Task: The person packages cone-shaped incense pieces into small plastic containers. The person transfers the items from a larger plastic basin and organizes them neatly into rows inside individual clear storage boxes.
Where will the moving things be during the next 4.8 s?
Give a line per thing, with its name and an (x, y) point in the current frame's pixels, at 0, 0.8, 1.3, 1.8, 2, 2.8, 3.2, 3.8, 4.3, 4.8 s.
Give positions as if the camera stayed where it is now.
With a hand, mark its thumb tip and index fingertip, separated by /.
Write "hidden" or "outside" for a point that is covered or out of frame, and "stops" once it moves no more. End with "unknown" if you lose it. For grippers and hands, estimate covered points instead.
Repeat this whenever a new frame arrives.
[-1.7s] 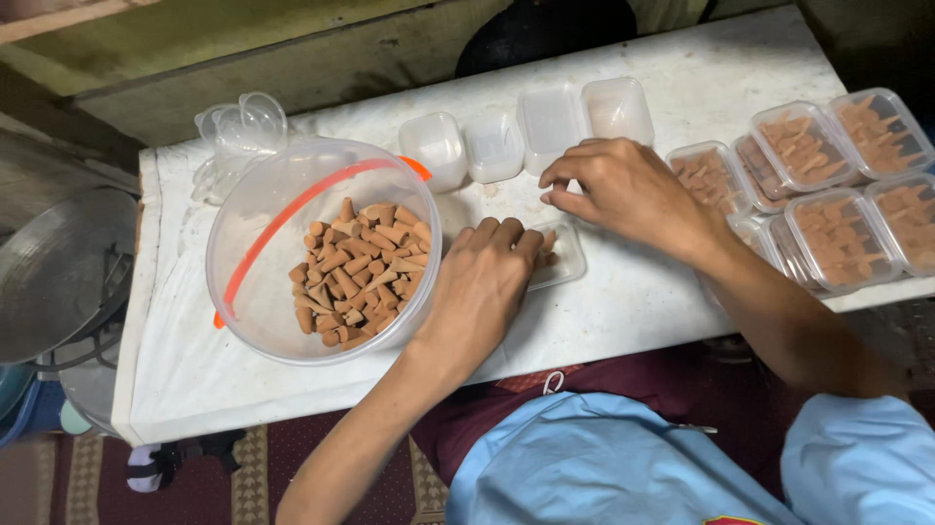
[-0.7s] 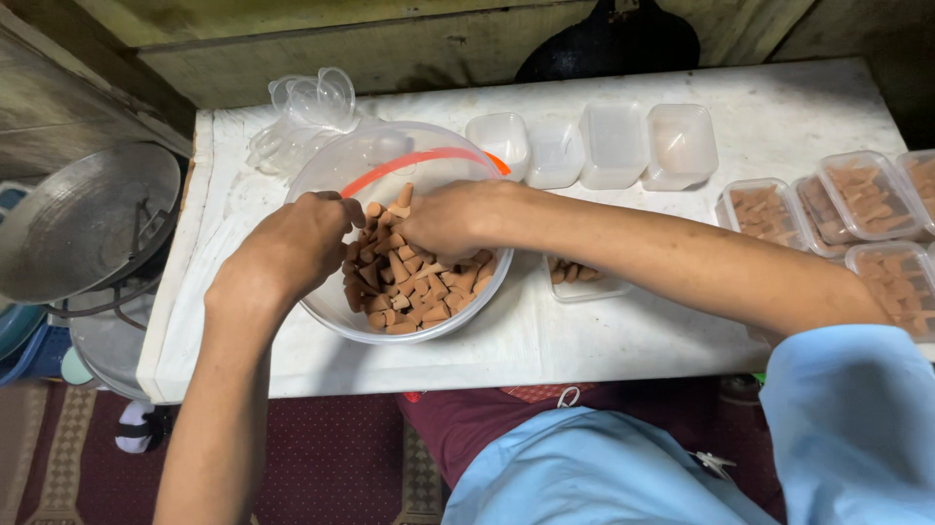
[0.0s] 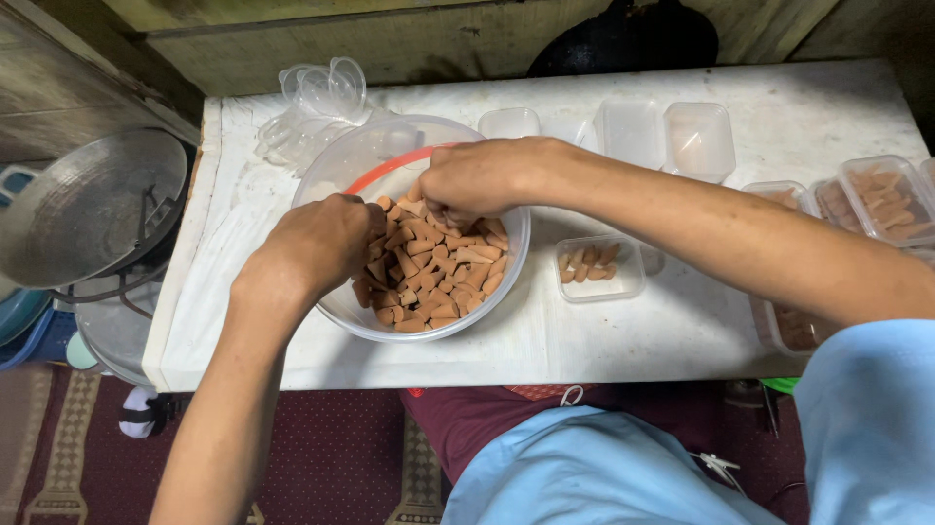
tan incense cone: hidden hidden hidden hidden hidden (421, 204) (418, 192) (421, 192) (424, 190) (489, 194)
left hand: (354, 269)/(367, 247) (388, 289)/(397, 275) (387, 265)/(387, 257) (368, 238)/(381, 213) (377, 294)/(387, 280) (368, 238)/(389, 219) (365, 228)/(387, 216) (376, 234)/(388, 223) (406, 228)/(390, 219) (402, 232)/(383, 221)
right hand: (456, 233)/(455, 228) (466, 216)/(469, 209) (466, 216)/(468, 209) (462, 215)/(464, 209) (462, 216)/(465, 210) (460, 213)/(468, 208) (460, 211)/(471, 209) (459, 205)/(472, 210) (458, 215)/(466, 209) (457, 215)/(456, 209)

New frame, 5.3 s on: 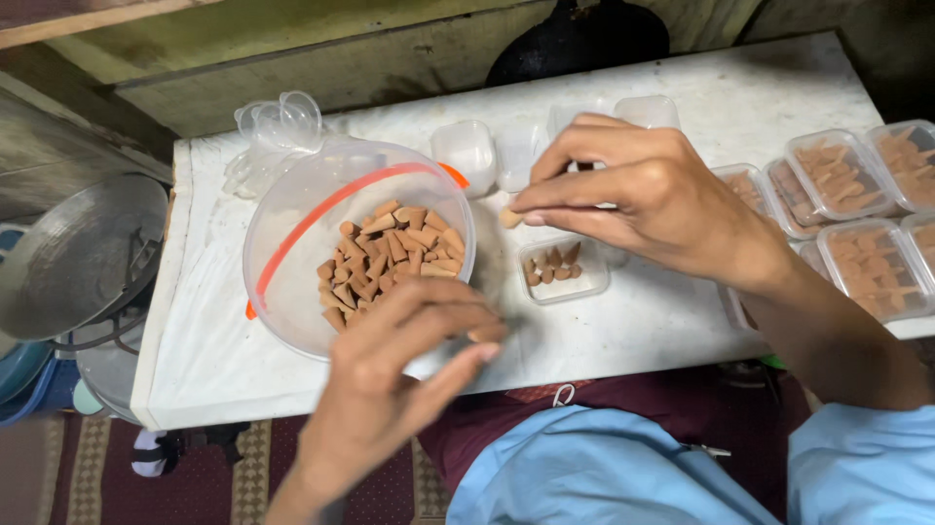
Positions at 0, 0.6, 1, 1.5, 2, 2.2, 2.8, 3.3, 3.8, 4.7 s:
tan incense cone: (510, 217) (564, 282) hidden hidden hidden hidden hidden (548, 292) stops
brown incense cone: (481, 334) hidden hidden hidden hidden hidden hidden (531, 295) stops
left hand: (497, 347)/(498, 323) (543, 291)/(544, 290) (537, 291)/(540, 292) (535, 295)/(539, 291) (532, 292)/(535, 284) (532, 293)/(533, 285) (542, 293)/(546, 284) (362, 221)/(359, 200) (330, 278)/(335, 264) (325, 277)/(332, 257)
right hand: (528, 218)/(508, 203) (568, 276)/(568, 279) (561, 282)/(569, 287) (558, 284)/(573, 292) (555, 288)/(573, 294) (556, 285)/(564, 290) (570, 239)/(572, 236) (425, 225)/(420, 211) (412, 243)/(408, 233) (402, 259)/(403, 250)

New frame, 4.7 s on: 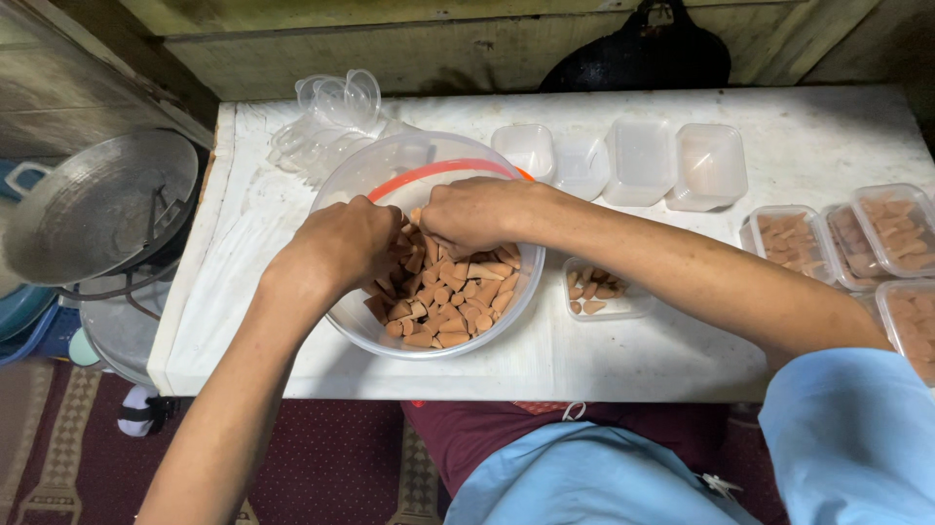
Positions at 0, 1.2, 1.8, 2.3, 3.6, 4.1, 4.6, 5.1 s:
left hand: (378, 261)/(384, 241) (390, 266)/(390, 239) (429, 297)/(419, 286) (429, 288)/(425, 265) (632, 300)/(638, 294) (625, 294)/(625, 298) (615, 304)/(620, 299) (616, 304)/(619, 304)
right hand: (458, 254)/(459, 244) (487, 255)/(479, 240) (487, 222)/(499, 224) (485, 223)/(492, 219) (688, 282)/(694, 293) (652, 297)/(665, 310) (646, 305)/(645, 301) (644, 302)/(644, 304)

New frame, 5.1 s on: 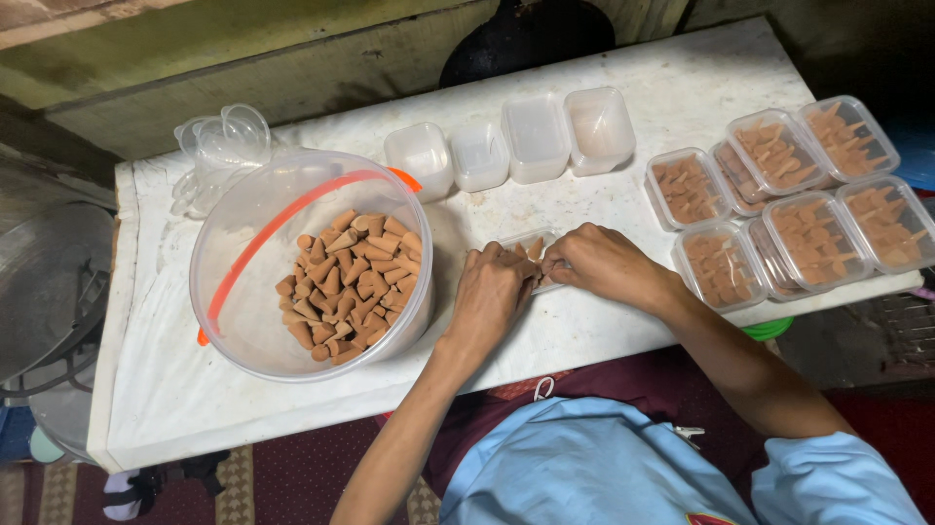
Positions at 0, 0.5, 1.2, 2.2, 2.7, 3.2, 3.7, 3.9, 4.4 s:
left hand: (531, 282)/(534, 281) (517, 282)/(524, 276) (337, 259)/(328, 268) (307, 312)/(295, 285) (227, 324)/(249, 322) (223, 349)/(251, 331) (257, 332)/(261, 318) stops
right hand: (554, 274)/(556, 276) (553, 253)/(555, 254) (397, 235)/(403, 219) (375, 251)/(379, 240) (337, 286)/(330, 273) (303, 304)/(308, 294) (311, 226)/(306, 215) (380, 281)/(360, 272) (379, 273)/(377, 267)

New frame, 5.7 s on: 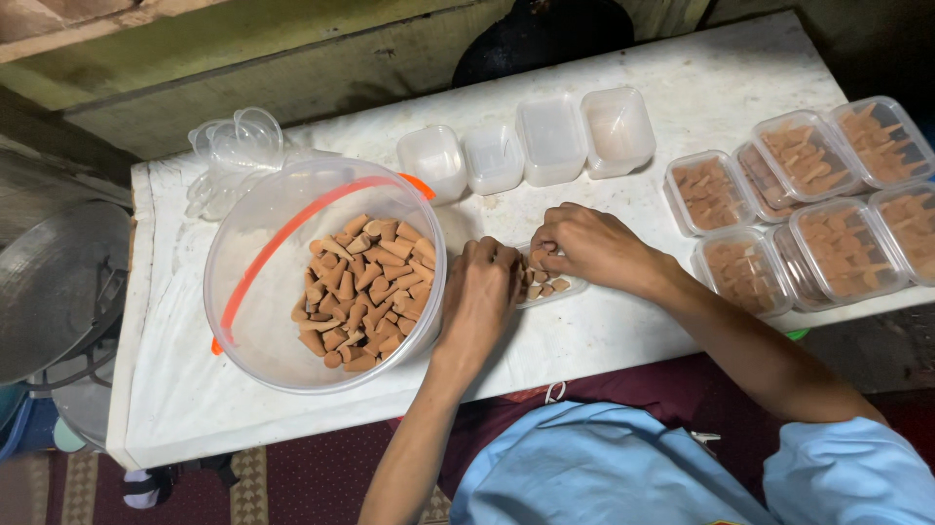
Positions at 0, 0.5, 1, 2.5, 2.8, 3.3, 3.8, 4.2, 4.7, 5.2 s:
left hand: (517, 280)/(514, 267) (516, 291)/(517, 278) (515, 294)/(519, 279) (302, 282)/(314, 265) (317, 287)/(324, 271) (323, 302)/(327, 273) (317, 299)/(323, 281) (367, 343)/(377, 318) (371, 358)/(383, 340) (380, 367)/(393, 348)
right hand: (544, 265)/(554, 260) (550, 261)/(558, 268) (544, 274)/(552, 282) (374, 249)/(377, 243) (401, 256)/(400, 250) (408, 275)/(398, 264) (386, 261)/(381, 249) (377, 224)/(374, 214) stops

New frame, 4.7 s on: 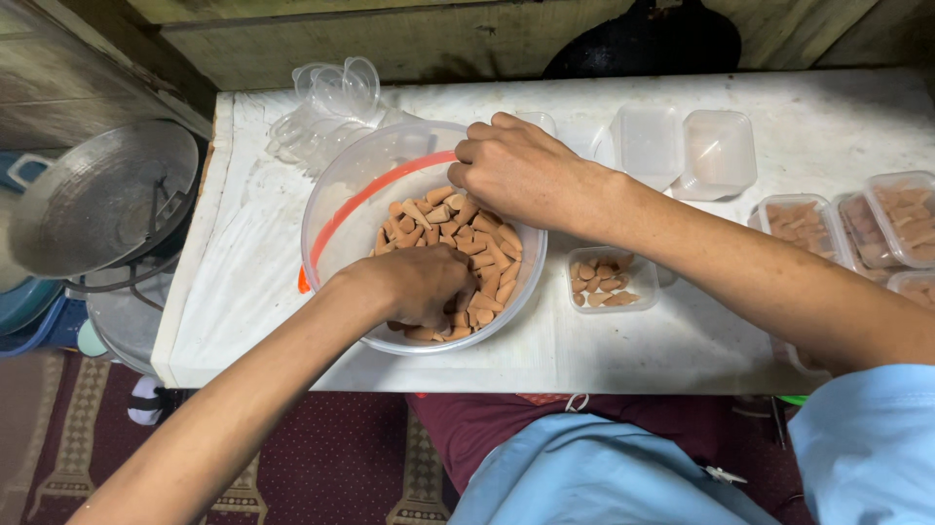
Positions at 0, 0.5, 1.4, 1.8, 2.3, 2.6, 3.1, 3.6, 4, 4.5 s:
brown incense cone: hidden hidden hidden (481, 238) (663, 298) hidden hidden hidden hidden hidden
tan incense cone: hidden hidden hidden (526, 198) (686, 264) (656, 265) hidden hidden hidden hidden
left hand: (440, 328)/(453, 312) (453, 338)/(467, 322) (462, 330)/(467, 324) (475, 262)/(491, 222) (663, 306)/(675, 285) (623, 270)/(628, 254) (623, 268)/(618, 251) (618, 274)/(621, 259) (610, 267)/(610, 253) (607, 276)/(610, 265)
right hand: (476, 188)/(473, 180) (474, 193)/(470, 184) (477, 192)/(467, 180) (511, 188)/(513, 183) (689, 275)/(680, 260) (660, 272)/(658, 265) (649, 274)/(650, 265) (651, 273)/(650, 265) (640, 271)/(644, 274) (641, 269)/(645, 275)

